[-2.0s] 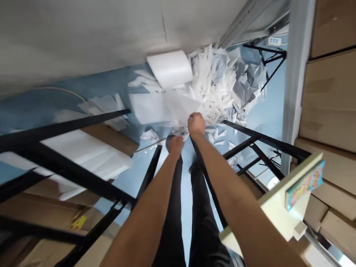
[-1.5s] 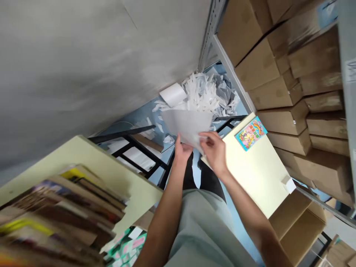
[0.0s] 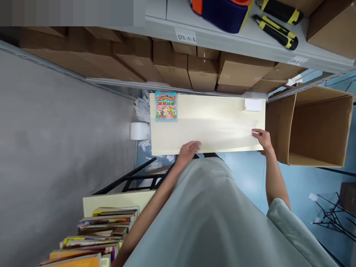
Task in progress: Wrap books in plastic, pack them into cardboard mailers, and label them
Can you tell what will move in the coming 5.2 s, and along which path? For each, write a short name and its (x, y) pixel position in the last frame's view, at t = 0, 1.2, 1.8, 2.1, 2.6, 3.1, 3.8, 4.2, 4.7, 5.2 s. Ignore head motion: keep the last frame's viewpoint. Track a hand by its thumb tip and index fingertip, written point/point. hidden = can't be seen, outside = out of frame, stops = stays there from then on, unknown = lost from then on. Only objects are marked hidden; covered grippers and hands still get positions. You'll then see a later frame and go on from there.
translucent white wrapping sheet: (205, 134) (197, 131) (200, 132) (198, 132) (201, 133) (204, 131) (209, 133) (210, 134) (207, 135) (206, 133)
blue illustrated children's book: (166, 105) (166, 105) (166, 105) (166, 105) (169, 105) (230, 117) (235, 130) stops
left hand: (201, 144)/(200, 143) (177, 130)/(164, 124) (176, 132)/(163, 126) (168, 128)/(161, 124) (167, 111)/(160, 109) (226, 118)/(219, 122) (230, 131)/(227, 134) (231, 131)/(228, 135) (230, 134)/(228, 132) (230, 134)/(226, 131)
right hand: (251, 132)/(252, 131) (226, 132)/(233, 123) (226, 133)/(233, 124) (226, 133)/(233, 124) (226, 132)/(232, 124) (225, 132)/(231, 124) (247, 132)/(244, 129) (246, 131)/(244, 132) stops

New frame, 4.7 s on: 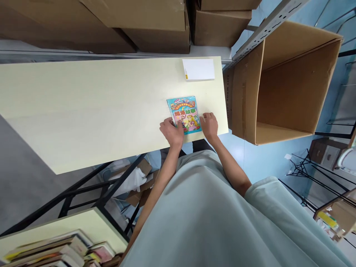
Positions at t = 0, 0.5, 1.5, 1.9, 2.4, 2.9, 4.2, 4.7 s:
translucent white wrapping sheet: (133, 132) (128, 131) (149, 128) (153, 123) (149, 124) (113, 124) (144, 123) (92, 131)
blue illustrated children's book: (185, 115) (185, 116) (158, 123) (159, 120) (158, 120) (134, 120) (156, 122) (158, 122)
left hand: (179, 122)/(176, 121) (180, 123)/(173, 119) (154, 125)/(149, 128) (141, 123)/(144, 125) (139, 123)/(141, 122) (135, 127)/(141, 124) (154, 131)/(153, 123) outside
right hand: (203, 116)/(202, 116) (201, 116)/(198, 117) (164, 128)/(161, 128) (175, 121)/(175, 118) (167, 122)/(172, 120) (123, 136)/(129, 133) (168, 124)/(171, 120) unknown

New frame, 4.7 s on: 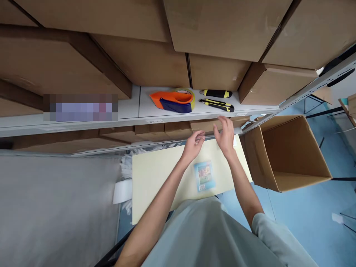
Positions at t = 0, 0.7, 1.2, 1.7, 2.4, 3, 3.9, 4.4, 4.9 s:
black and yellow utility knife: (218, 105) (214, 130) (200, 171) (196, 172) (195, 173) (196, 180) (199, 195) (201, 205) (215, 204)
left hand: (204, 137)/(205, 132) (192, 163)/(193, 162) (191, 169)/(191, 171) (189, 168)/(189, 169) (191, 167)/(189, 168) (191, 166)/(189, 166) (191, 166)/(189, 169) (190, 165)/(188, 168) (195, 172)/(195, 172)
right hand: (215, 124)/(215, 117) (215, 136)/(215, 128) (200, 174)/(202, 169) (196, 176)/(197, 170) (196, 178)/(196, 170) (198, 184)/(197, 177) (201, 199)/(200, 194) (204, 210)/(202, 203) (216, 211)/(216, 201)

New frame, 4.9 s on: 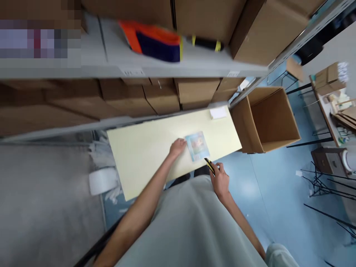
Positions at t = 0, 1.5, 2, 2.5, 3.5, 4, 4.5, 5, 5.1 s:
translucent white wrapping sheet: (196, 146) (196, 146) (197, 146) (207, 140) (147, 158) (159, 160) (165, 151) (166, 143) (167, 143)
blue illustrated children's book: (197, 146) (197, 146) (198, 145) (208, 139) (144, 157) (155, 161) (162, 153) (165, 143) (165, 144)
black and yellow utility knife: (210, 166) (213, 58) stops
left hand: (186, 142)/(187, 142) (192, 155)/(189, 153) (199, 152)/(195, 152) (203, 138)/(201, 144) (136, 165)/(141, 161) (137, 167)/(138, 159) (151, 161)/(158, 156) (156, 151)/(160, 147) (157, 151)/(161, 147)
right hand: (212, 171)/(211, 164) (211, 137)/(211, 136) (205, 144)/(206, 145) (215, 139)/(214, 139) (158, 160)/(165, 151) (158, 160)/(165, 164) (174, 150)/(171, 152) (182, 136)/(182, 131) (178, 139)/(179, 133)

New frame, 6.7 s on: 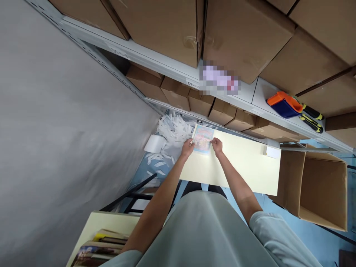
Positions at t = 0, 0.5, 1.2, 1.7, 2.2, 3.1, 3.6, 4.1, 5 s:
brown cardboard box with white label: hidden hidden hidden hidden hidden (198, 218) (245, 168) (246, 167) (254, 169)
left hand: (196, 143)/(194, 140) (188, 178)/(185, 174) outside unknown
right hand: (210, 139)/(211, 138) (220, 166)/(217, 160) outside unknown

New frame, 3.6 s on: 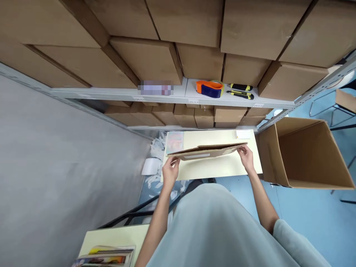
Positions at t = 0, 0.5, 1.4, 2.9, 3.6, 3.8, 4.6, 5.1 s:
brown cardboard box with white label: (207, 151) (212, 152) (218, 151) (210, 149) (211, 153) (211, 149) (216, 151) (217, 148)
left hand: (180, 158)/(179, 157) (187, 156)/(189, 155) (201, 159)/(200, 155) (198, 148)/(196, 147) (198, 150)/(196, 149) (198, 148)/(196, 147) (202, 147)/(201, 147) (204, 145)/(203, 145)
right hand: (237, 149)/(238, 148) (233, 153)/(233, 151) (233, 147)/(235, 141) (224, 144)/(225, 143) (225, 148)/(225, 146) (225, 145)/(225, 144) (230, 147)/(231, 139) (232, 145)/(233, 137)

